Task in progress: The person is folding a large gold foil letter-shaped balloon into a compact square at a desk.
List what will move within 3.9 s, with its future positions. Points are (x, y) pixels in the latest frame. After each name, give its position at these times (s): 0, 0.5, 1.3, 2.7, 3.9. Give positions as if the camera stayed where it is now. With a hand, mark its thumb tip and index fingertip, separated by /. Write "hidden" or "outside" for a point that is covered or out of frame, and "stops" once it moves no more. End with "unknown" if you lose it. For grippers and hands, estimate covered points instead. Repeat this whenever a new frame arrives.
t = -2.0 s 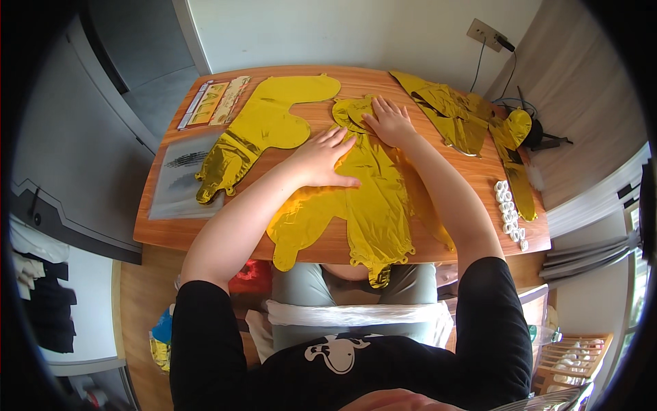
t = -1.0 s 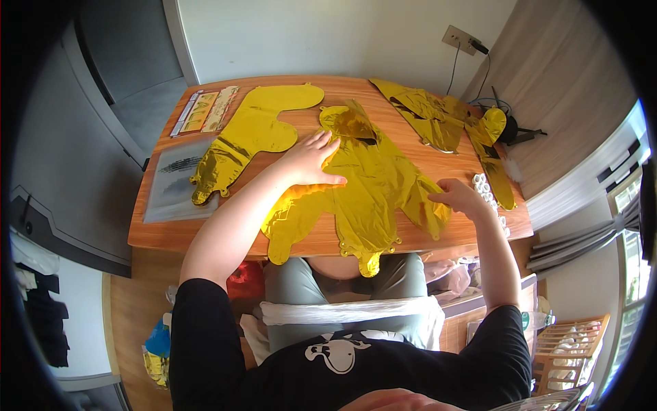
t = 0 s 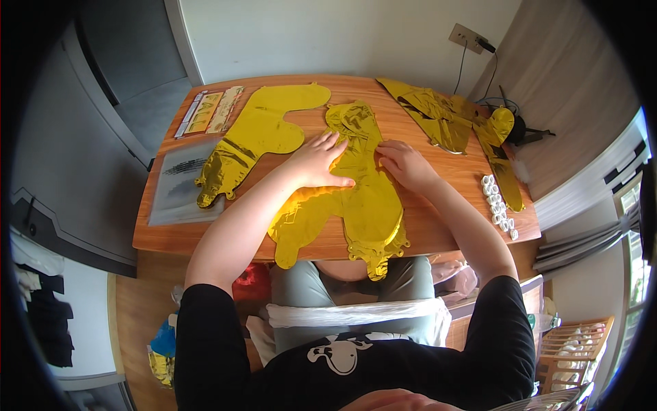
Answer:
gold foil letter balloon: (363, 183) (360, 184) (359, 186) (346, 186) (337, 183)
right hand: (385, 161)/(381, 148) (377, 164)/(377, 144) (366, 178)/(372, 145) (358, 180)/(367, 147) unknown

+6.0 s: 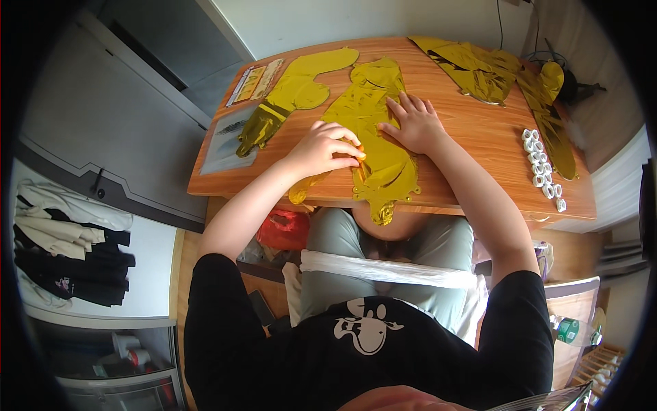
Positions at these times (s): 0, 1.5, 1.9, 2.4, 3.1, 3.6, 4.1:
left hand: (354, 166)/(360, 156) (360, 125)/(373, 123) (348, 158)/(363, 159) (382, 164)/(387, 157) (375, 168)/(379, 119) (372, 175)/(383, 114) (363, 185)/(390, 116)

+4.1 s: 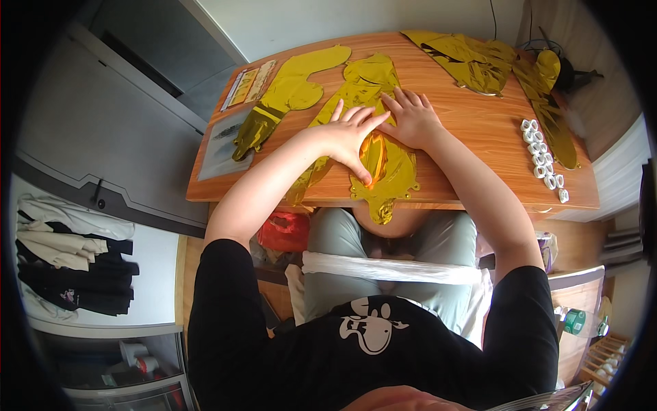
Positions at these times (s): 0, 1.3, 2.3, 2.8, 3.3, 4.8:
gold foil letter balloon: (378, 136) (365, 133) (385, 133) stops
left hand: (363, 183)/(387, 112) (293, 189)/(292, 209) (372, 126)/(368, 97) (378, 141)/(373, 102) (379, 142)/(377, 100) (376, 125)/(384, 101)
right hand: (378, 124)/(386, 93) (375, 126)/(387, 92) (401, 122)/(386, 92) (394, 115)/(394, 98) (398, 111)/(392, 98) (377, 165)/(357, 155)

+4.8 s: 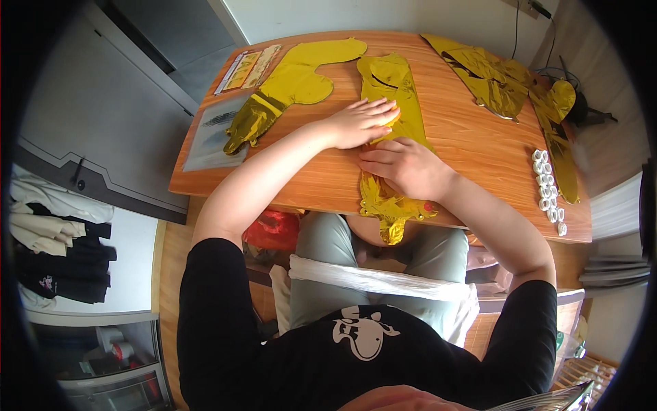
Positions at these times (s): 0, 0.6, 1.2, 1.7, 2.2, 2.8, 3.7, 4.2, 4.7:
left hand: (386, 132)/(397, 107) (360, 109)/(362, 88) (358, 113)/(361, 80) (373, 121)/(379, 85) (388, 143)/(394, 108) unknown
right hand: (385, 178)/(365, 165) (380, 179)/(362, 165) (380, 179)/(362, 165) (381, 178)/(362, 167) (382, 171)/(375, 157) (421, 126)/(413, 121) (448, 170)/(435, 164) (401, 166)/(388, 155) (413, 166)/(410, 156)

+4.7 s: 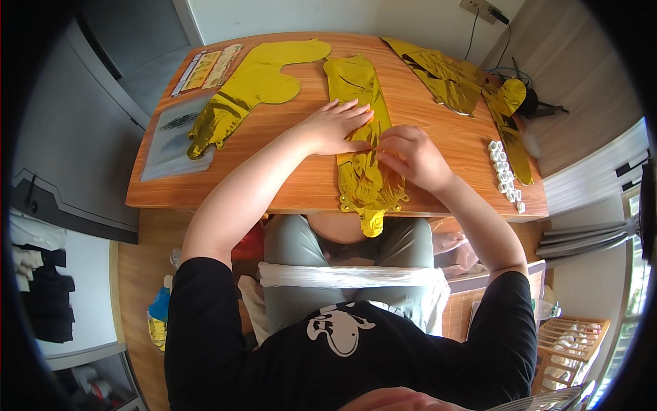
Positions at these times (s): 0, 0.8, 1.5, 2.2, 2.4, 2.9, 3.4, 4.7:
gold foil letter balloon: (365, 142) (366, 141) (364, 142) (366, 141) (363, 142) (365, 172) (365, 173) (367, 183)
right hand: (383, 160)/(381, 150) (385, 179)/(379, 138) (388, 190)/(374, 138) (410, 158)/(395, 154) (411, 164)/(392, 158) (400, 210)/(383, 186) (397, 212)/(378, 194) (403, 219)/(390, 205)

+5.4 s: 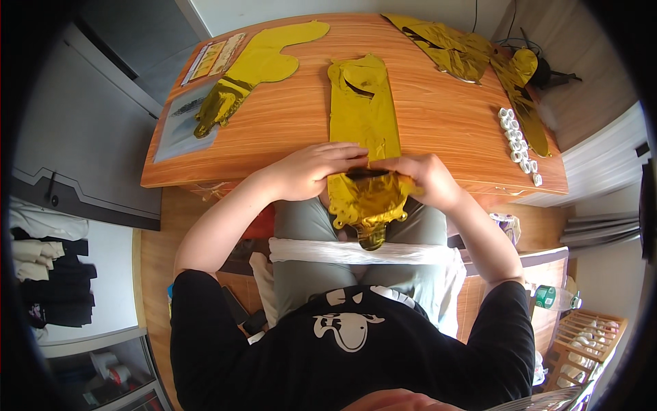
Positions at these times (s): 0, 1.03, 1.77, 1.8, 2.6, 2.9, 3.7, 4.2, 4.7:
gold foil letter balloon: (365, 144) (366, 111) (363, 112) (363, 112) (362, 111) (362, 111) (361, 113) (361, 113) (368, 125)
left hand: (334, 175)/(365, 161) (342, 147)/(329, 108) (337, 158)/(332, 110) (336, 159)/(332, 111) (355, 193)/(363, 153) (357, 194)/(364, 155) (362, 191)/(366, 159) (362, 191)/(371, 161) (356, 192)/(366, 173)
right hand: (394, 181)/(381, 165) (377, 134)/(376, 135) (375, 136)/(376, 138) (375, 137)/(376, 139) (373, 134)/(378, 142) (388, 138)/(385, 134) (399, 159)/(408, 139) (404, 165)/(404, 152) (410, 185)/(406, 175)

